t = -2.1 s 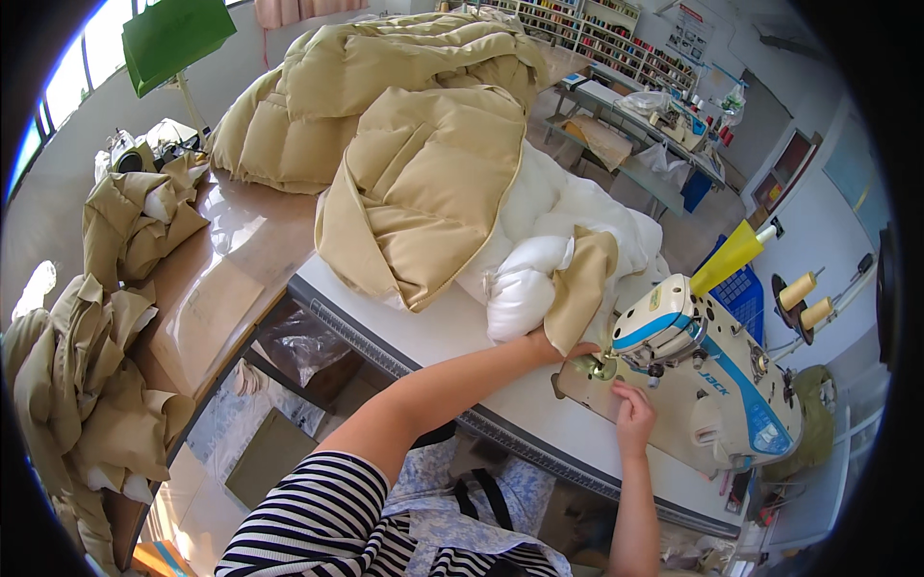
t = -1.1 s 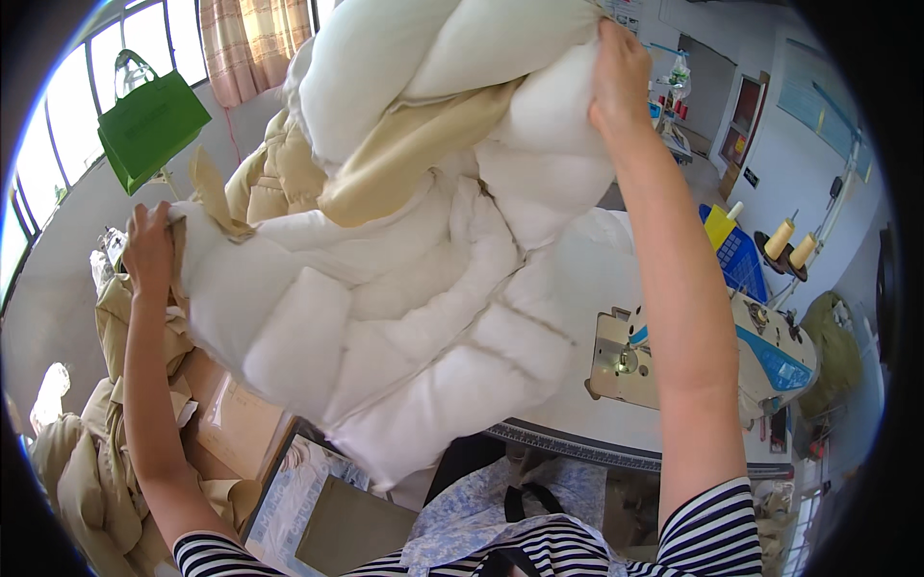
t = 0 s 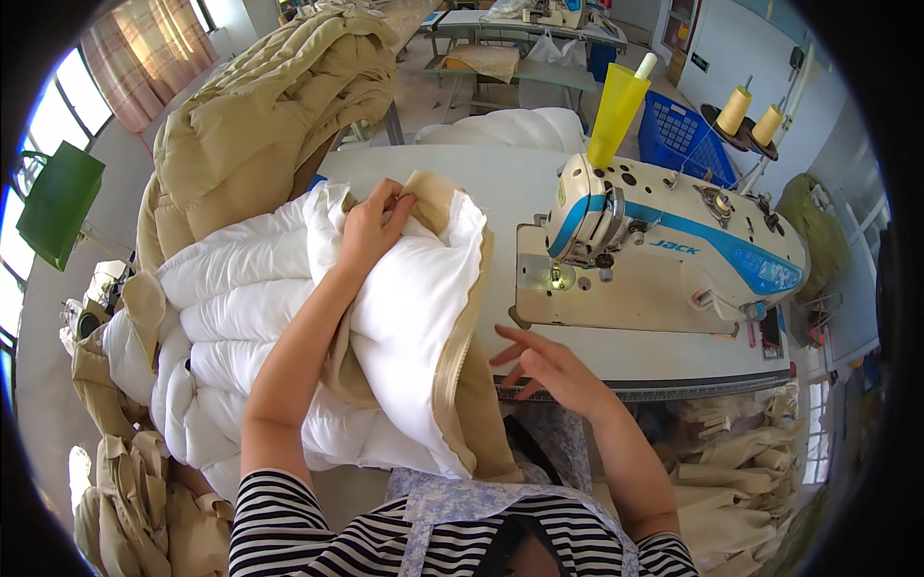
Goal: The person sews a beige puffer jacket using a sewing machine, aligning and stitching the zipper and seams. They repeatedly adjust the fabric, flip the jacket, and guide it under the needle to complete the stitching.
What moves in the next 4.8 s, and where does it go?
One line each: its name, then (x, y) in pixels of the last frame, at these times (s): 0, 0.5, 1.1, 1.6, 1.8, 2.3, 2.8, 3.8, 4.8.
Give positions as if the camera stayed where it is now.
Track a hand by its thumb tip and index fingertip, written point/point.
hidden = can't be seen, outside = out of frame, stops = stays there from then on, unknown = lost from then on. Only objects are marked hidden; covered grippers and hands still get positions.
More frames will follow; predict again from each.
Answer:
beige puffer jacket with white padded lining: (318, 332) (306, 313) (275, 351) (274, 356) (276, 357) (215, 346) (249, 325) (325, 333) (364, 367)
left hand: (406, 203)/(398, 199) (375, 73)/(368, 72) (445, 220)/(455, 186) (460, 226)/(466, 200) (457, 216)/(460, 201) (184, 17)/(191, 4) unknown
right hand: (512, 348)/(497, 336) (463, 242)/(447, 221) (469, 233)/(470, 210) (476, 234)/(486, 210) (473, 230)/(486, 209) (379, 436)/(339, 396) (417, 263)/(418, 264) (530, 427)/(531, 418) (534, 267)/(551, 231)

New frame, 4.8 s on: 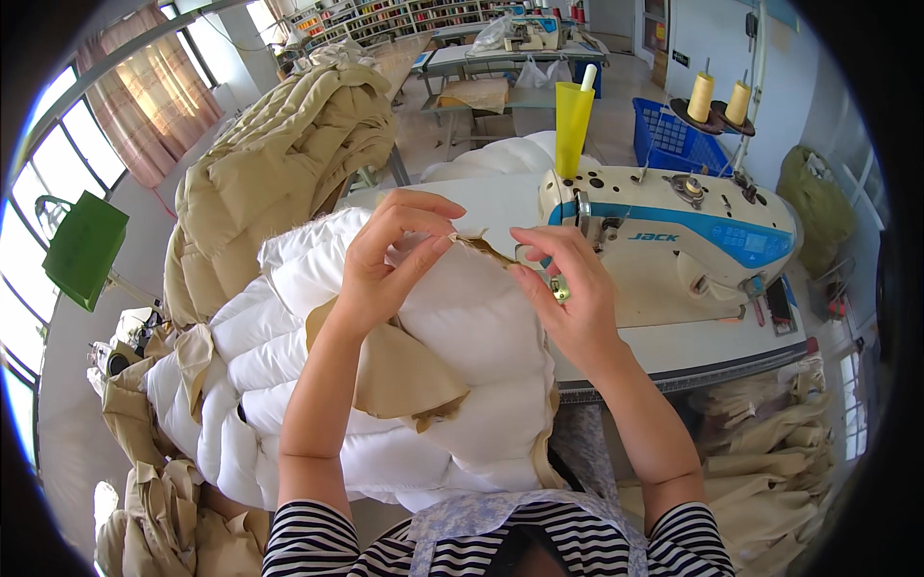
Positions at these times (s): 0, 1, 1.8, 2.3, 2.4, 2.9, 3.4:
beige puffer jacket with white padded lining: (375, 368) (368, 365) (359, 366) (357, 367) (356, 367) (358, 367) (353, 378)
left hand: (444, 240)/(446, 232) (446, 238)/(449, 226) (445, 226)/(448, 213) (449, 227)/(449, 215) (451, 229)/(451, 215) (467, 230)/(456, 210) (478, 282)/(487, 262)
right hand: (515, 272)/(522, 238) (483, 250)/(485, 244) (484, 257)/(491, 248) (480, 235)/(485, 212) (482, 232)/(486, 214) (491, 245)/(498, 231) (516, 267)/(516, 261)

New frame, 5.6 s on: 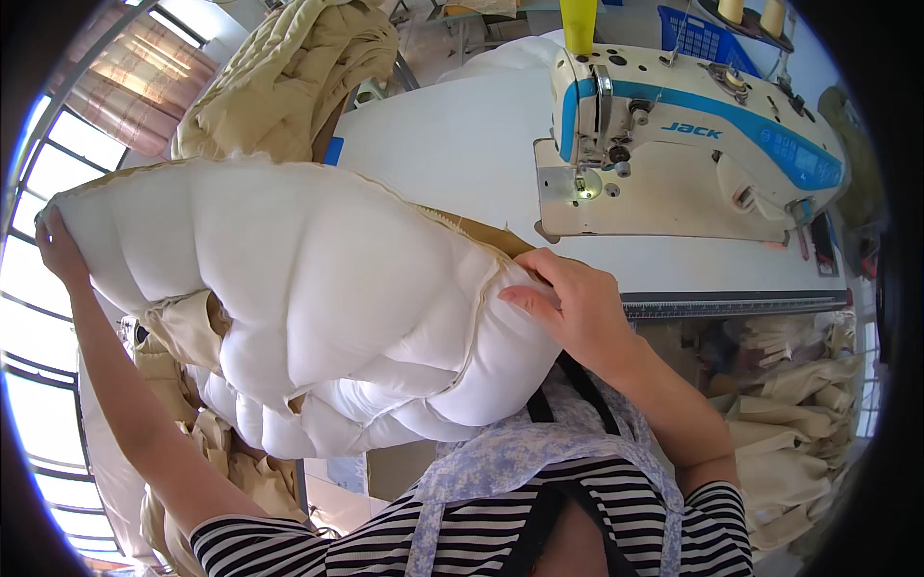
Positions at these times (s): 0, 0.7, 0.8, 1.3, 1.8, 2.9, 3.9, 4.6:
beige puffer jacket with white padded lining: (310, 310) (316, 316) (318, 316) (399, 267) (369, 242) (383, 257) (432, 315) (431, 312)
left hand: (54, 209)/(48, 213) (31, 201)/(24, 203) (37, 192)/(30, 195) (328, 40)/(326, 35) (283, 9)/(280, 6) (316, 27)/(314, 19) (570, 227)/(563, 222) (568, 212)/(560, 216)
right hand: (514, 294)/(526, 266) (514, 272)/(539, 279) (517, 284)/(532, 284) (611, 354)/(615, 344) (504, 139)/(515, 135) (523, 194)/(535, 202) (578, 224)/(587, 227) (570, 243)/(586, 250)

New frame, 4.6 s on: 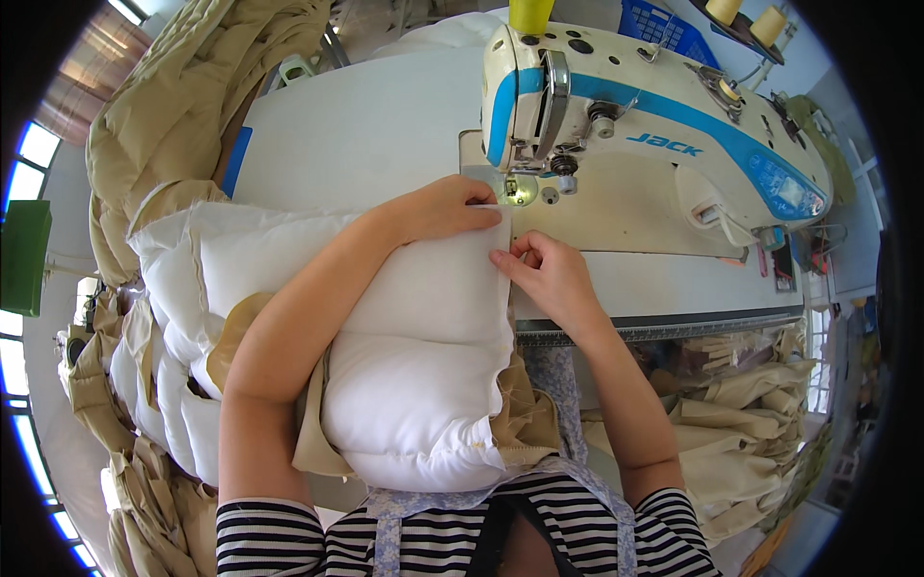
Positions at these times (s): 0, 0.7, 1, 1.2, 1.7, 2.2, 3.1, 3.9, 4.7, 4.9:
beige puffer jacket with white padded lining: (339, 339) (340, 338) (337, 339) (336, 338) (339, 321) (341, 306) (346, 290) (340, 317) (339, 330) (341, 324)
left hand: (496, 221)/(487, 222) (493, 223)/(478, 225) (481, 226)/(473, 220) (479, 257)/(488, 240) (495, 243)/(507, 222) (494, 238)/(512, 214) (490, 227)/(510, 207) (500, 325)/(465, 315) (487, 311)/(502, 296) (493, 302)/(509, 284)
right hand: (497, 257)/(515, 263) (504, 232)/(519, 235) (501, 229)/(512, 234) (501, 224)/(513, 228) (530, 222)/(519, 210) (541, 221)/(527, 209) (533, 224)/(522, 205) (490, 424)/(483, 409) (486, 424)/(476, 406) (487, 432)/(475, 412)

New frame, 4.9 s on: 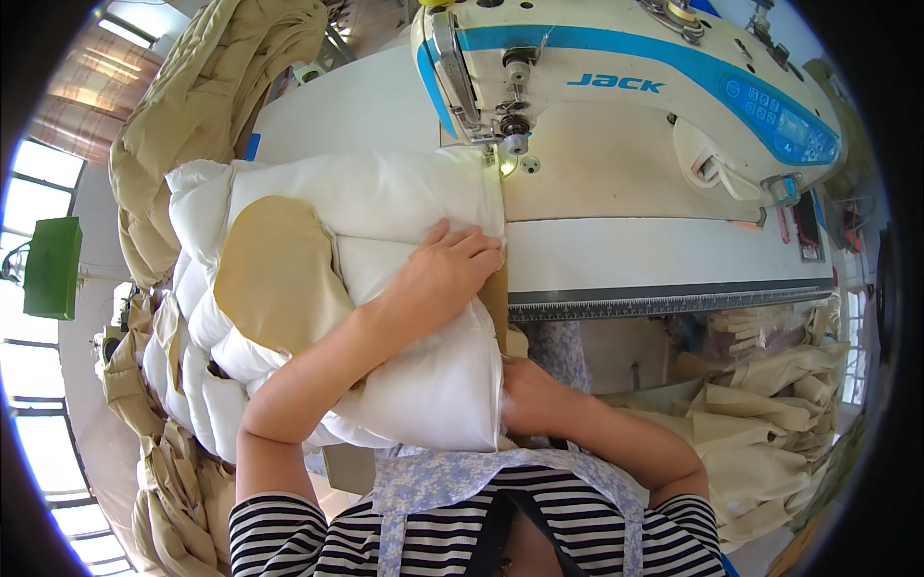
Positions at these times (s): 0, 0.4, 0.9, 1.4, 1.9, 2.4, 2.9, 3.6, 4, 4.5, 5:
beige puffer jacket with white padded lining: (329, 303) (329, 290) (331, 282) (329, 297) (332, 299) (333, 297) (331, 289) (334, 265) (331, 275) (315, 279) (315, 286)
left hand: (478, 277)/(494, 258) (485, 263)/(497, 242) (487, 277)/(466, 270) (461, 295)/(435, 289) (453, 276)/(437, 272) (455, 249)/(460, 233) (474, 269)/(483, 256) (480, 212)/(494, 194) (395, 219)/(388, 184) (377, 196)/(364, 182) (393, 241)/(394, 226)
right hand: (477, 411)/(465, 390) (483, 403)/(469, 379) (474, 384)/(456, 368) (482, 403)/(467, 386) (469, 407)/(454, 386) (480, 406)/(468, 382) (492, 412)/(485, 397) (491, 373)/(483, 347) (488, 399)/(468, 368) (349, 437)/(335, 428) (509, 321)/(463, 283)

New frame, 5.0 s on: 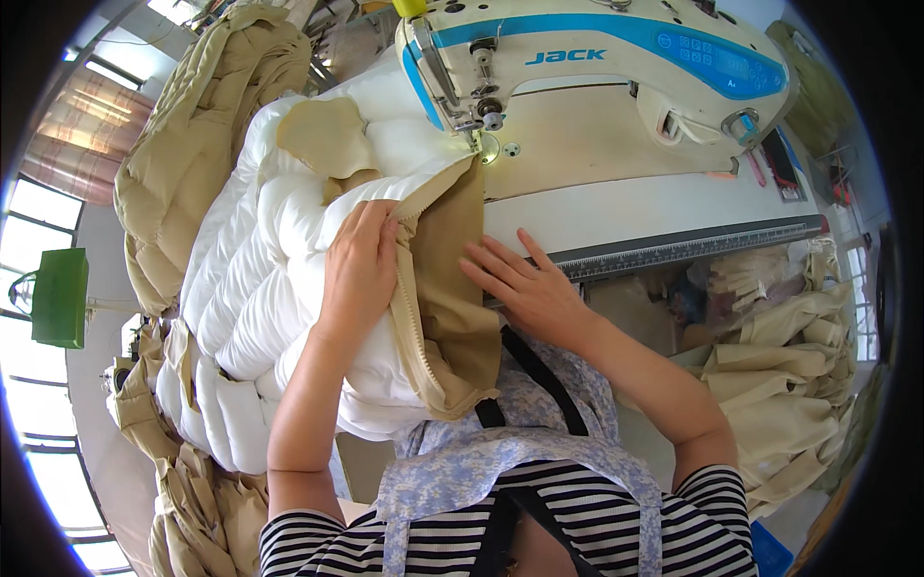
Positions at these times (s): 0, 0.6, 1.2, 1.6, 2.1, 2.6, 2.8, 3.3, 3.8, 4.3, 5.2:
beige puffer jacket with white padded lining: (325, 274) (327, 259) (337, 261) (343, 259) (344, 259) (341, 239) (340, 237) (344, 242) (345, 242) (339, 236) (345, 269)
left hand: (394, 223)/(393, 210) (474, 297)/(480, 269) (457, 276)/(468, 253) (454, 255)/(470, 240) (470, 268)/(484, 255) (466, 206)/(477, 192) (466, 217)/(470, 208) (455, 258)/(464, 242) (469, 260)/(476, 251) (466, 203)/(472, 199) (253, 344)/(240, 344)
right hand: (511, 298)/(462, 262) (480, 321)/(454, 315) (531, 288)/(498, 256) (487, 361)/(459, 349) (490, 389)/(467, 371) (490, 311)/(458, 294) (482, 313)/(464, 303) (484, 352)/(463, 341) (492, 346)/(470, 333) (487, 278)/(463, 269) (502, 362)/(520, 370)

